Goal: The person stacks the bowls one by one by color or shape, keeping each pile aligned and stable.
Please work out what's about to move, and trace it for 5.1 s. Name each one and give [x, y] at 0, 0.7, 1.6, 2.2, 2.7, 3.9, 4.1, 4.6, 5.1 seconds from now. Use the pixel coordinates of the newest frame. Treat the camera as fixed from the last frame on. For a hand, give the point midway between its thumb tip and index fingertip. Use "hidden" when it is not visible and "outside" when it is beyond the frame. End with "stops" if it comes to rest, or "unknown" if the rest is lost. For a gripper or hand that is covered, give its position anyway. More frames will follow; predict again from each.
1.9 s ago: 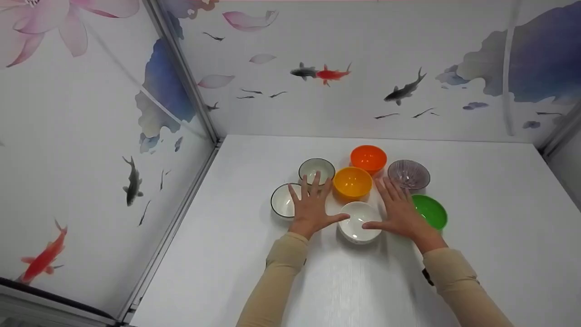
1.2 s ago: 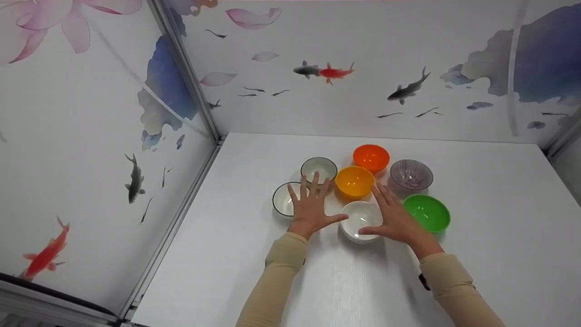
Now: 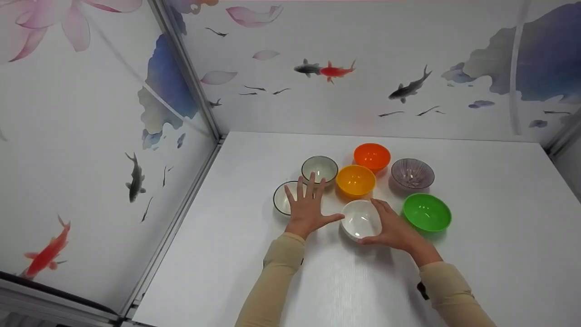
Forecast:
white bowl with dark rim: [290, 199] [290, 199] [290, 199] [295, 197] [295, 197] [297, 199] [300, 198] [311, 197] [332, 199]

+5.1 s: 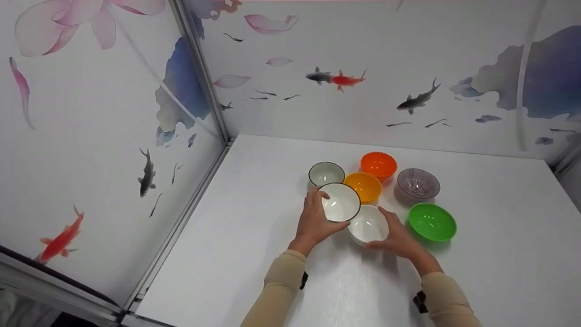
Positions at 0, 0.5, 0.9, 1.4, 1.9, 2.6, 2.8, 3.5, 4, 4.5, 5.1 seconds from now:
white bowl with dark rim: [339, 203] [353, 206] [359, 211] [365, 215] [369, 218] stops
left hand: [342, 210] [353, 213] [361, 217] [367, 221] [370, 225] [372, 228] [372, 229] [374, 229] [372, 225] [362, 222] [353, 221]

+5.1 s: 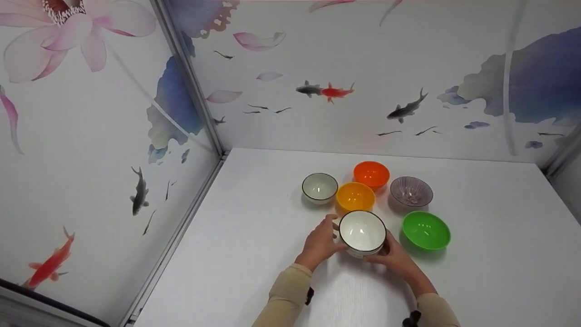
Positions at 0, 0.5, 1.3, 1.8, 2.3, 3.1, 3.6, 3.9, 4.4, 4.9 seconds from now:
left hand: [347, 232] [332, 221] [314, 212] [310, 205] [309, 203] [315, 196] [317, 195] [317, 194] stops

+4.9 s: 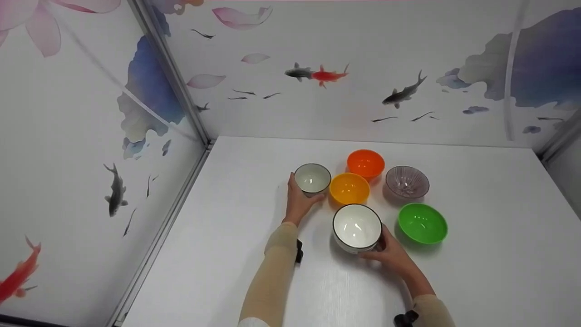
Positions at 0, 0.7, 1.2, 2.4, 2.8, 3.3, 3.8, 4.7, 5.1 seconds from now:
pale gray-green bowl with dark rim: [312, 179] [313, 179] [309, 181] [308, 184] [312, 186] [317, 189] [323, 198] [341, 215] [349, 220]

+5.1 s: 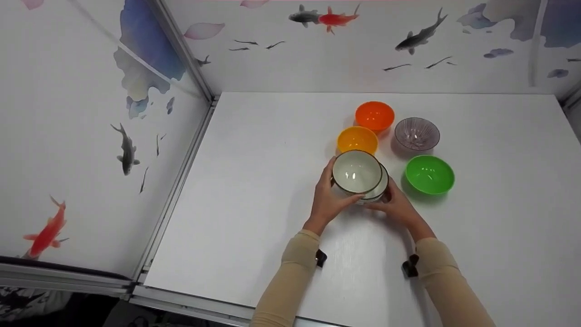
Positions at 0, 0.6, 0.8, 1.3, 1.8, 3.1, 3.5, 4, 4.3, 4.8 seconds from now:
pale gray-green bowl with dark rim: [357, 173] [364, 176] [365, 177] [363, 180] [366, 183] [361, 192] [355, 207] stops
right hand: [375, 188] [375, 188] [376, 188] [375, 188] [375, 187] [378, 186] [411, 167] [445, 164] [441, 172] [435, 172]

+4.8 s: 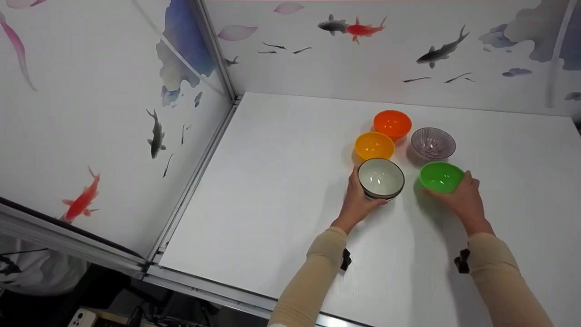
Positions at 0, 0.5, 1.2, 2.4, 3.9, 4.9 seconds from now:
bright green bowl: [442, 179] [439, 167] [409, 161] [380, 173] stops
right hand: [449, 180] [442, 168] [409, 162] [381, 176] [399, 154] [397, 149]

